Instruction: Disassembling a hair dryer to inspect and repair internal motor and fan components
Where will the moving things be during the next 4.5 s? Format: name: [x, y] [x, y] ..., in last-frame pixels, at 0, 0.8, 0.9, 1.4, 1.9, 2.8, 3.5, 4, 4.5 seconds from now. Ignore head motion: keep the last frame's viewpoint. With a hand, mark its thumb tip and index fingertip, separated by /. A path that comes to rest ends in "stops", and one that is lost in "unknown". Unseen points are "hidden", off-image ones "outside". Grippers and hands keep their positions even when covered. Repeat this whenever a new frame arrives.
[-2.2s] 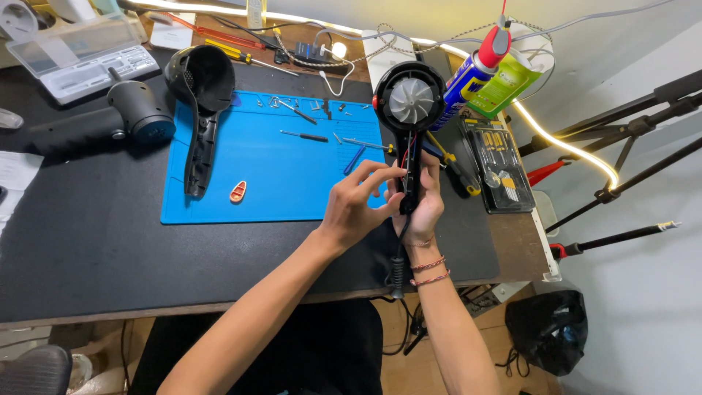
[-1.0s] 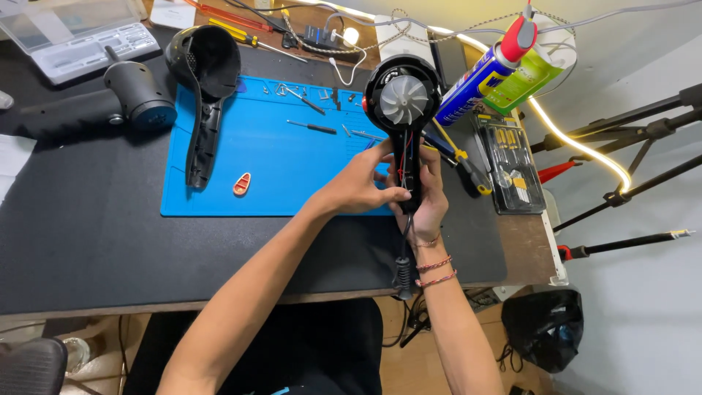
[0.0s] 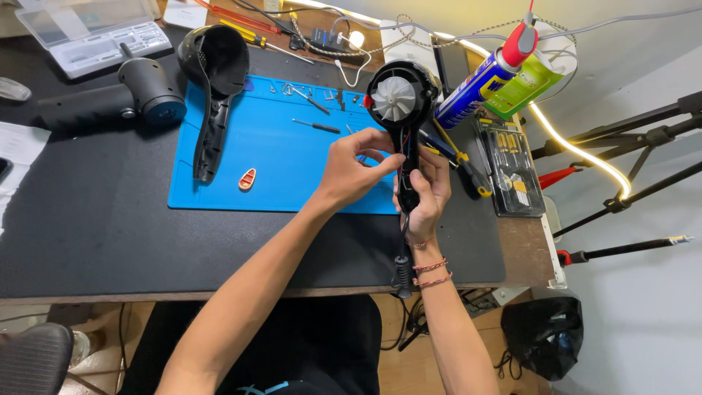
left hand: [408, 155]/[399, 141] [401, 156]/[399, 150] [400, 159]/[400, 151] [406, 182]/[402, 174] [406, 192]/[402, 185] [402, 189]/[398, 187] [399, 188]/[403, 188] [406, 193]/[405, 192] [397, 177]/[395, 161]
right hand: [415, 172]/[416, 154] [420, 168]/[421, 151] [421, 168]/[421, 152] [431, 170]/[424, 152] [440, 170]/[429, 149] [434, 172]/[426, 147] [444, 171]/[435, 149] [440, 172]/[432, 150] [408, 174]/[423, 150]

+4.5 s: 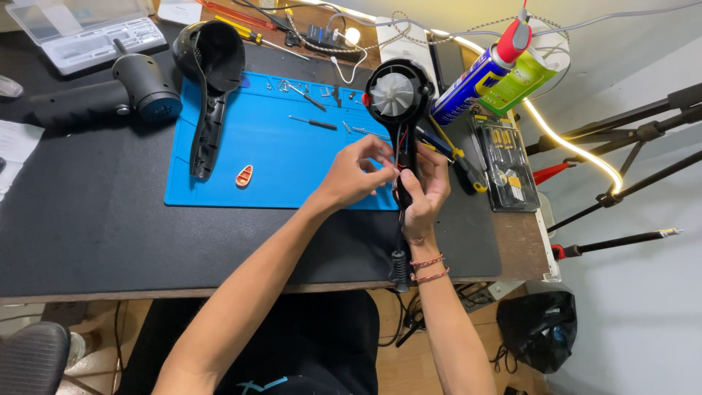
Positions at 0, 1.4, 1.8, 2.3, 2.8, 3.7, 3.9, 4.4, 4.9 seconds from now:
opened black hair dryer body with fan and cord: [401, 124] [381, 131] [380, 128] [392, 115] [408, 110] [409, 109] [415, 110] stops
left hand: [393, 173]/[392, 157] [393, 152]/[384, 151] [388, 147]/[377, 144] [401, 133]/[395, 132] [398, 129]/[402, 127] [402, 130]/[400, 128] [411, 133]/[409, 123] [414, 138]/[403, 114] [414, 140]/[404, 115]
right hand: [405, 170]/[419, 147] [379, 174]/[403, 145] [374, 169]/[395, 144] [399, 155]/[402, 140] [405, 148]/[414, 134] [404, 149]/[410, 135] [406, 148]/[413, 136] [410, 148]/[412, 136] [416, 147]/[417, 136]

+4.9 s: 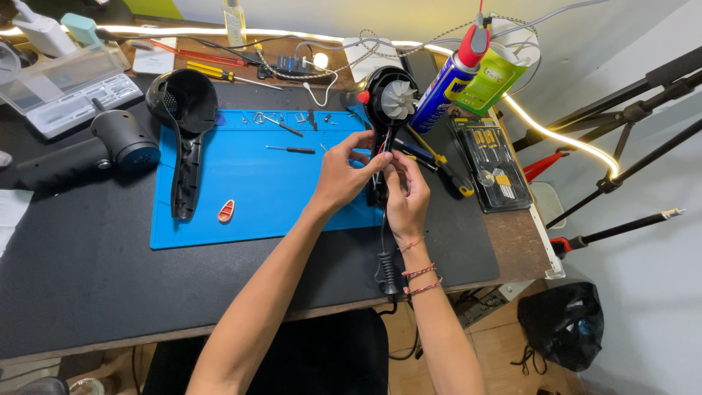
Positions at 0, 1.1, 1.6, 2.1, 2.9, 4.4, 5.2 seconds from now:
opened black hair dryer body with fan and cord: [386, 127] [397, 119] [418, 112] [402, 109] [369, 114] stops
blue WD-40 spray can with red top: [446, 87] [446, 87] [456, 78] [449, 85] [413, 89] stops
left hand: [387, 156]/[376, 132] [399, 145]/[393, 126] [420, 138]/[419, 115] [407, 134]/[406, 111] [372, 139]/[370, 117] [374, 145]/[368, 123] [401, 150]/[407, 146]
right hand: [389, 162]/[390, 151] [433, 124]/[466, 107] [443, 108]/[474, 79] [426, 109]/[467, 82] [394, 114]/[431, 86] [397, 121]/[433, 89] [397, 121]/[435, 92]

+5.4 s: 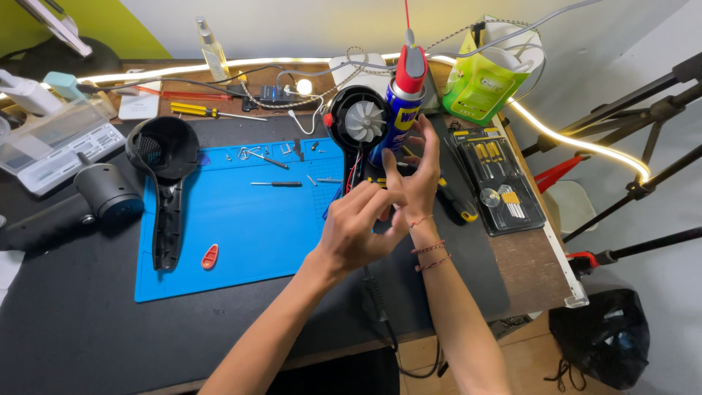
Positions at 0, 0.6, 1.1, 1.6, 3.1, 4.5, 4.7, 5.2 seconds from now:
yellow utility knife: hidden hidden [487, 29] [487, 29] [563, 16] [336, 232] [347, 224] [387, 217]
left hand: [398, 204]/[405, 206] [484, 187]/[493, 165] [502, 143]/[505, 126] [485, 142]/[487, 133] [508, 121]/[516, 112] [318, 211]/[313, 197] [332, 199]/[326, 187] [316, 196]/[317, 186]
right hand: [387, 152]/[424, 116] [453, 166]/[499, 124] [477, 129]/[490, 98] [499, 37]/[504, 26] [564, 11]/outside [353, 249]/[347, 232] [357, 239]/[348, 226] [389, 225]/[383, 217]

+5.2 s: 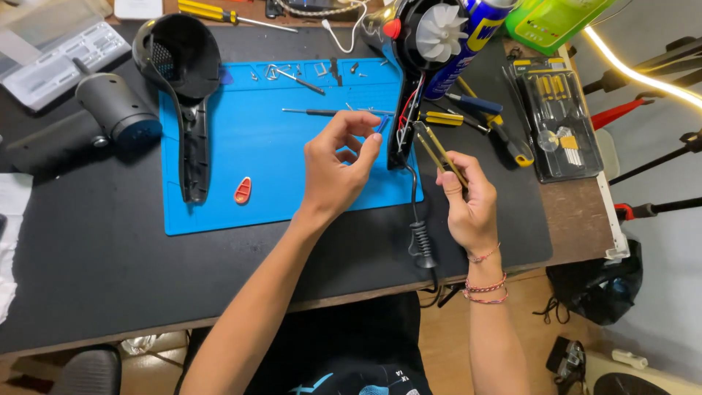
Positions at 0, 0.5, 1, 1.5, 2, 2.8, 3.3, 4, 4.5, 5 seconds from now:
yellow utility knife: [443, 160] [450, 167] [457, 158] [453, 161] [452, 162] [448, 169] [448, 176] [448, 175] [451, 170] [452, 165]
left hand: [376, 133]/[378, 120] [382, 155]/[388, 142] [381, 157]/[388, 143] [380, 157]/[388, 145] [379, 158]/[388, 145] stops
right hand: [449, 170]/[441, 161] [451, 169]/[457, 172] [460, 173]/[461, 163] [456, 173]/[459, 161] [453, 174]/[455, 157] [449, 175]/[451, 158] [446, 179]/[445, 166] [445, 179]/[444, 167] [452, 177]/[452, 162] [454, 181]/[455, 158]

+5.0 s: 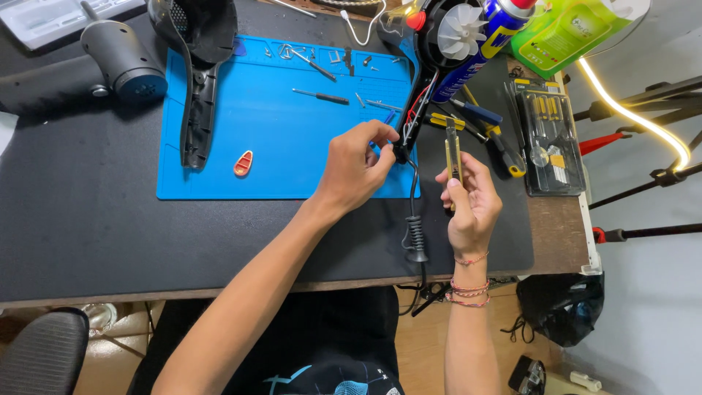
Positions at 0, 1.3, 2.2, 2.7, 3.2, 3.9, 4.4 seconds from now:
yellow utility knife: [454, 160] [462, 160] [445, 165] [445, 194] [438, 212] [445, 230] [446, 230]
left hand: [387, 147]/[396, 139] [400, 145]/[403, 144] [422, 188]/[410, 180] [421, 205]/[410, 198] [418, 206]/[407, 204] [411, 206]/[408, 206] [415, 213]/[407, 210]
right hand: [453, 177]/[457, 155] [450, 170]/[442, 163] [444, 177]/[436, 166] [445, 193]/[428, 187] [429, 204]/[417, 204] [424, 202]/[410, 189] [427, 200]/[413, 188]

